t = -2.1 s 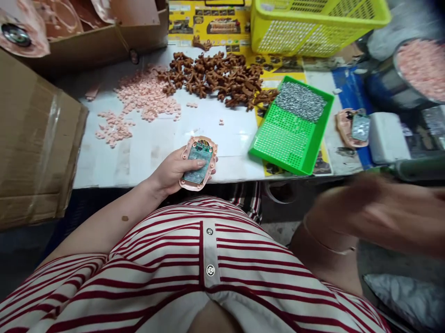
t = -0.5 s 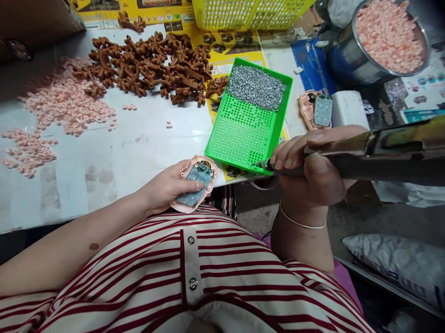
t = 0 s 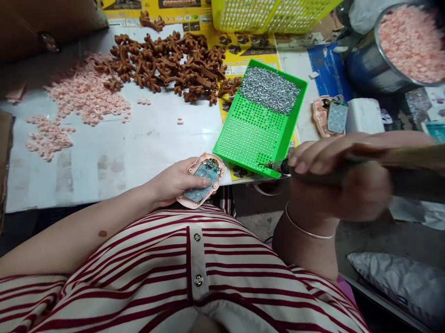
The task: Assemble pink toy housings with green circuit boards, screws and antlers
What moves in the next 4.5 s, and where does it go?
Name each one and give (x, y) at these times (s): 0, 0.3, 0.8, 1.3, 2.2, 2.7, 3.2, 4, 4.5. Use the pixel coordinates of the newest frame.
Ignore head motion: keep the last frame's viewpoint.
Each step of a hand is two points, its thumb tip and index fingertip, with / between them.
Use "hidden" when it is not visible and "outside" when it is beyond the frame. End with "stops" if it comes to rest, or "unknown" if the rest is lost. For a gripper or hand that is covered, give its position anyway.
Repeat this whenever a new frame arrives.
pink toy housing with fitted circuit board: (202, 180) (202, 181) (200, 182) (201, 182) (204, 178) (201, 178) (187, 161) stops
electric screwdriver: (369, 171) hidden hidden hidden (410, 163) (396, 180) (343, 193) (226, 222) hidden
left hand: (218, 185)/(218, 171) (216, 185)/(216, 171) (215, 185)/(214, 174) (214, 185)/(212, 173) (220, 180)/(219, 170) (217, 181)/(217, 169) (198, 162)/(197, 149) stops

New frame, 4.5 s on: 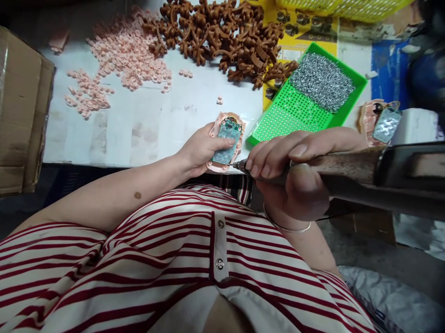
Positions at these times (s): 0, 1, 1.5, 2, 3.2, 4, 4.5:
pink toy housing with fitted circuit board: (226, 142) (154, 126) (146, 131) (147, 126) (155, 141) (158, 151) (160, 152)
electric screwdriver: (355, 176) (377, 187) stops
brown plastic antlers: hidden hidden (223, 58) (166, 100) (158, 106) (158, 122) (167, 126)
left hand: (241, 144)/(238, 133) (146, 126)/(161, 110) (132, 125)/(151, 109) (129, 119)/(150, 101) (147, 141)/(164, 128) (153, 155)/(168, 145) (157, 156)/(169, 148)

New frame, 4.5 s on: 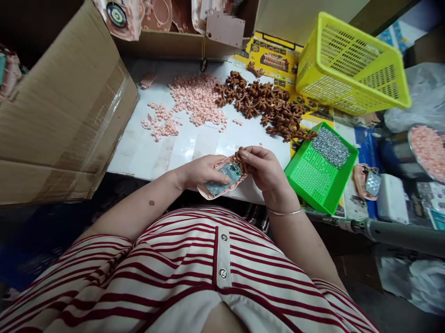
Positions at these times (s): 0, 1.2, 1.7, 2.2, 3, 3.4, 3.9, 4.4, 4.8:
pink toy housing with fitted circuit board: (223, 178) outside outside outside stops
empty pink toy housing: hidden hidden hidden hidden outside outside (241, 107) (215, 135) (201, 144)
green circuit board: hidden hidden hidden hidden hidden hidden (259, 148) (252, 157) (246, 165)
right hand: (240, 149)/(238, 158) (242, 169)/(241, 167) (239, 164)/(240, 167) (229, 146)/(227, 150) (227, 142)/(217, 145) (233, 133)/(227, 127) (289, 121)/(264, 110) (283, 128)/(251, 132) (247, 130)/(227, 130)

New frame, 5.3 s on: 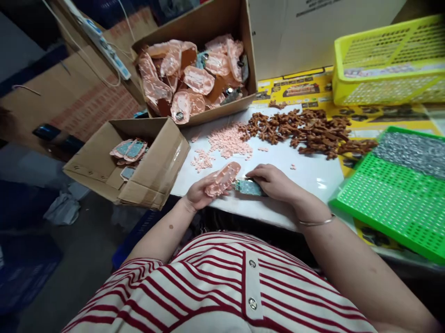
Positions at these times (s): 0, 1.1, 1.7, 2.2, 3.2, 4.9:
cardboard box of assembled toys: (129, 161) (129, 161) (129, 161) (129, 161) (119, 170) (93, 253)
left hand: (215, 180)/(229, 171) (212, 189)/(224, 170) (217, 189)/(222, 172) (215, 184)/(212, 174) (82, 185)/(104, 191) unknown
right hand: (252, 176)/(243, 178) (255, 177)/(259, 183) (267, 163)/(270, 169) (267, 162)/(270, 170) (258, 157)/(269, 163) unknown

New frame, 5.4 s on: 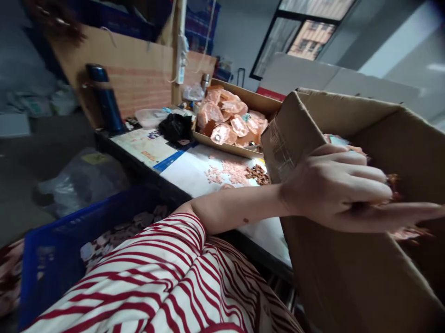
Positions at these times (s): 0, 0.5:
cardboard box of assembled toys: (358, 208) (371, 232)
left hand: (415, 213)/(340, 208) (356, 178)/(318, 186)

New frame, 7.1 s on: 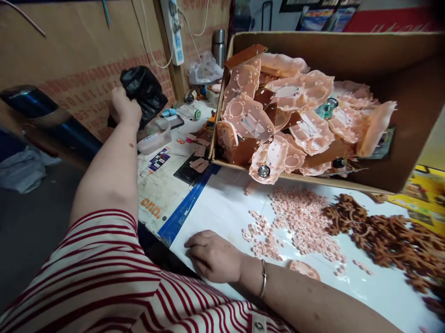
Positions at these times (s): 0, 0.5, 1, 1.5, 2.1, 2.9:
large cardboard box of pink housings: (320, 111) (320, 111) (320, 111) (320, 111) (318, 112) (343, 110)
right hand: (193, 259)/(184, 259) (194, 261)/(185, 260) (193, 261)/(185, 260) (186, 252)/(180, 248) (403, 139)/(418, 129) outside

